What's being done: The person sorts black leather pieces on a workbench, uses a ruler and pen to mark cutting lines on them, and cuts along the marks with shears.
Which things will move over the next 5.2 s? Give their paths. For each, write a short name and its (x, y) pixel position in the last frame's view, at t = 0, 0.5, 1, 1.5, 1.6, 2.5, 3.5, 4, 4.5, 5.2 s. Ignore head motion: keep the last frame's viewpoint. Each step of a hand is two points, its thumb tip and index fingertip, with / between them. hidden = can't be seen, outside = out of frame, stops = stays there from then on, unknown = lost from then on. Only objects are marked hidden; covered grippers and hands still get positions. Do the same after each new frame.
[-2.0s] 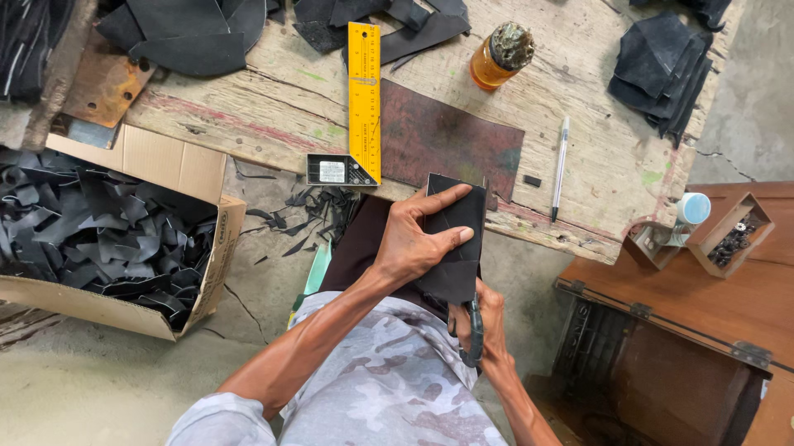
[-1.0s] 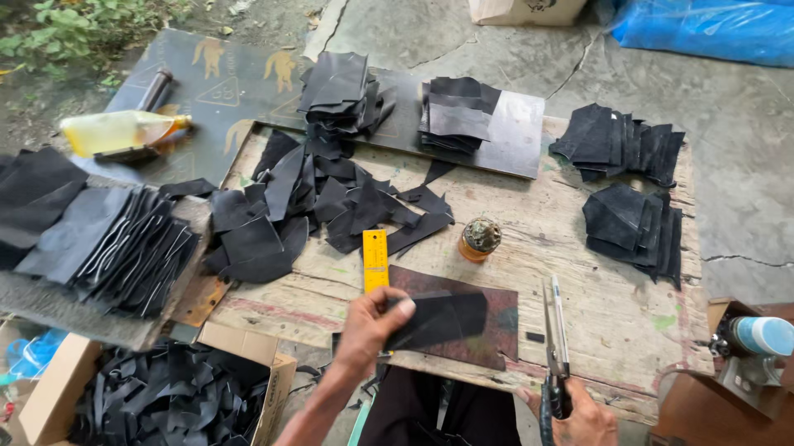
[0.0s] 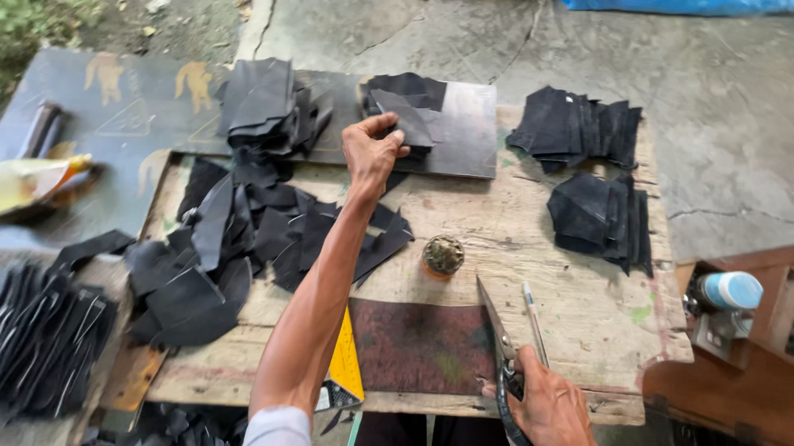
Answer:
black-handled shears: (505, 354) (498, 335) (488, 352) stops
tapered black leather panel: (403, 119) (472, 146) stops
fanned stack of black leather pieces: (577, 129) (577, 129) (577, 129) (588, 117) (585, 119) (589, 116) (599, 371) (601, 371) (599, 367) (598, 377)
left hand: (407, 127)/(398, 107) (456, 146)/(458, 131) (556, 153)/(558, 136) (551, 144)/(556, 135) (552, 147)/(557, 139) (553, 162)/(585, 122) (593, 417)/(625, 379) (557, 411)/(588, 361) (567, 401)/(590, 373) (555, 387)/(586, 357)
right hand: (490, 386)/(519, 357) (500, 397)/(512, 357) (617, 190)/(619, 168) (642, 144)/(665, 124) (639, 137)/(679, 124) (618, 130)/(638, 110) (638, 390)/(645, 352) (648, 369)/(650, 346) (650, 371)/(666, 355) (626, 428)/(646, 401)

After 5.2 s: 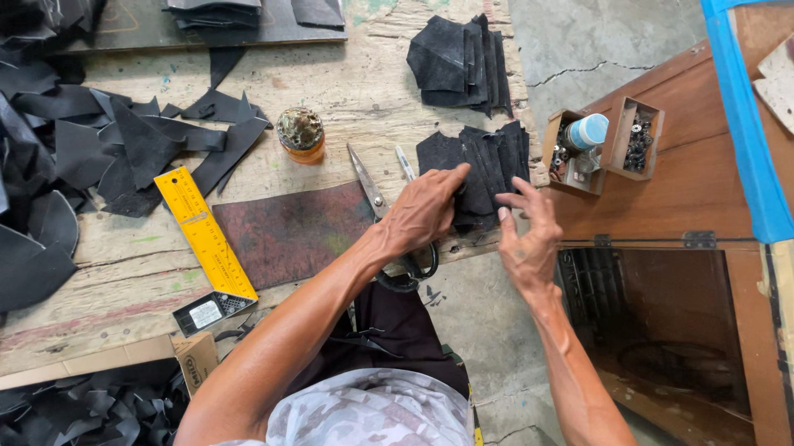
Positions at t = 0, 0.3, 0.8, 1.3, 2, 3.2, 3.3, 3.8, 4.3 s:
larger angular black leather piece: hidden (449, 187) (461, 214) (452, 180) (366, 259) (293, 276) (298, 273) stops
smaller angular black leather piece: hidden hidden hidden hidden (409, 244) (365, 263) (362, 264) (358, 262) (354, 263)
left hand: (444, 202)/(463, 163) (432, 192)/(436, 156) (467, 217)/(467, 175) (439, 164)/(444, 158) (344, 247)/(337, 195) (332, 310)/(315, 266) (336, 312)/(320, 267) stops
right hand: (504, 211)/(514, 181) (498, 222)/(509, 185) (508, 229)/(504, 187) (485, 216)/(468, 197) (400, 251)/(406, 216) (363, 302)/(367, 260) (360, 304)/(364, 262) (354, 305)/(361, 255) (350, 308)/(357, 256)

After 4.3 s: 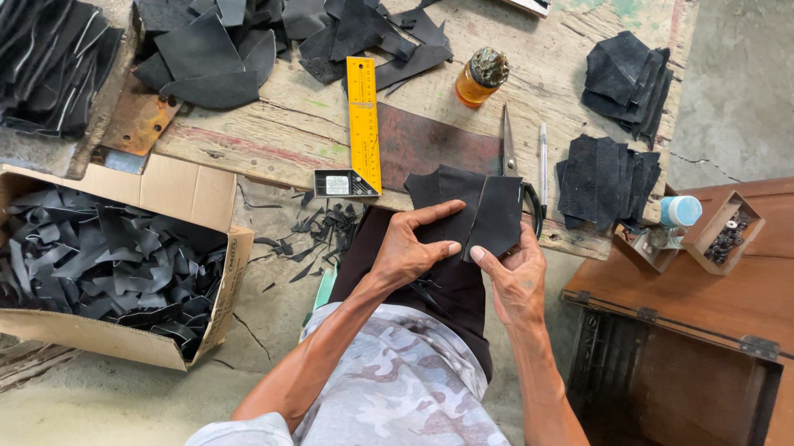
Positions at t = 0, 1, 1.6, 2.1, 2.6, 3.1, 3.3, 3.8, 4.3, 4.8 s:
larger angular black leather piece: (443, 201) (440, 202) (437, 199) (438, 201) (437, 199) (441, 199) (445, 201) (441, 202) (453, 201) (444, 242)
left hand: (459, 251)/(461, 205) (458, 251)/(458, 203) (457, 251)/(453, 196) (457, 255)/(454, 198) (457, 247)/(453, 198) (458, 242)/(457, 200) (459, 244)/(459, 206) (458, 241)/(456, 207) (466, 238)/(463, 203) (459, 234)/(491, 171)

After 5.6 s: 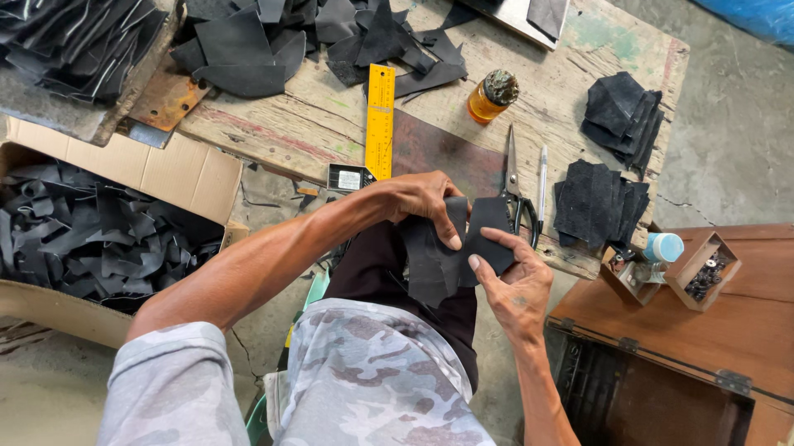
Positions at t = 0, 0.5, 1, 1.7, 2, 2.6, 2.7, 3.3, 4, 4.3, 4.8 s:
larger angular black leather piece: (433, 258) (432, 260) (430, 270) (430, 271) (429, 270) (433, 272) (432, 272) (430, 274) (427, 275) stops
smaller angular black leather piece: (490, 235) (486, 238) (486, 254) (482, 258) (480, 260) (478, 272) (477, 272) (473, 275) (471, 275) stops

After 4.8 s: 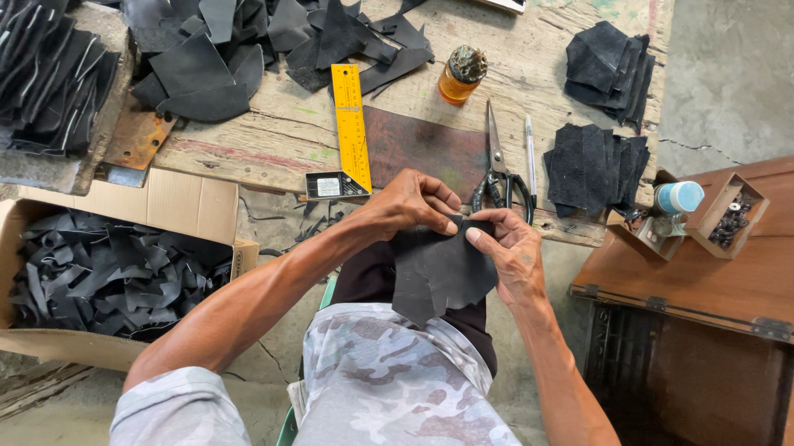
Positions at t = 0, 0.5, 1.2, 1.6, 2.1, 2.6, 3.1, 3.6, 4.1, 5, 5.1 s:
larger angular black leather piece: (421, 273) (419, 274) (415, 275) (415, 280) (423, 282) (422, 256) (426, 180) (407, 200) stops
smaller angular black leather piece: (466, 266) (465, 267) (462, 270) (458, 272) (467, 269) (450, 213) (437, 130) (428, 148) stops
yellow try square ruler: (350, 129) (350, 129) (350, 129) (350, 129) (350, 129) (350, 129) (350, 129) (349, 145) (346, 140) (383, 171) (382, 170)
clear ballpoint pen: (530, 162) (530, 162) (530, 162) (530, 162) (530, 162) (530, 162) (530, 162) (519, 173) (538, 167) (456, 181) (456, 179)
left hand: (447, 229)/(454, 208) (450, 228)/(454, 208) (449, 229)/(452, 210) (454, 231)/(457, 216) (450, 243)/(458, 218) (423, 202)/(416, 183) (409, 134)/(399, 120) (346, 173)/(311, 119) (347, 159)/(327, 130) (375, 186)/(373, 148) (375, 186)/(373, 148)
right hand: (469, 233)/(474, 217) (470, 234)/(473, 219) (463, 233)/(469, 222) (462, 232)/(477, 214) (464, 240)/(479, 212) (479, 215)/(499, 178) (494, 200)/(501, 181) (518, 200)/(522, 183) (534, 204)/(541, 182) (445, 213)/(445, 199) (445, 214)/(445, 200)

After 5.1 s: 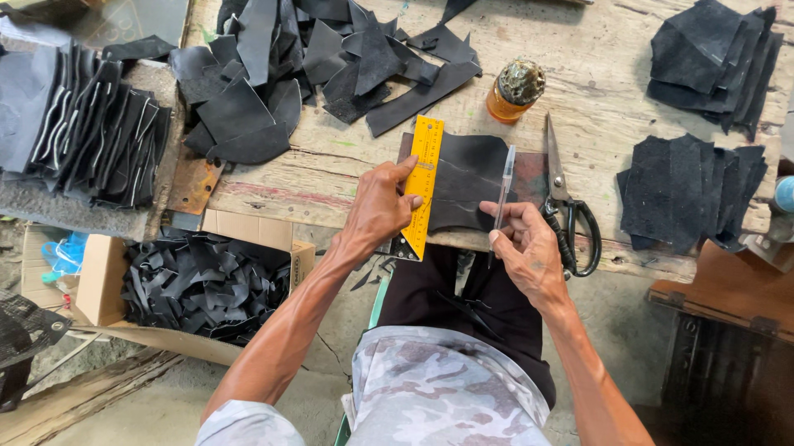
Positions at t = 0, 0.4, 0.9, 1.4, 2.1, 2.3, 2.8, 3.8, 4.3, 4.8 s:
clear ballpoint pen: (502, 202) (500, 203) (501, 203) (501, 203) (503, 201) (503, 202) (545, 213) (482, 168) (474, 170) (462, 197)
right hand: (494, 234)/(496, 215) (491, 233)/(494, 216) (493, 235)/(495, 218) (492, 234)/(496, 218) (495, 232)/(497, 216) (493, 233)/(497, 216) (505, 205)/(519, 200) (455, 154)/(457, 142) (450, 157)/(452, 144) (442, 182)/(442, 169)

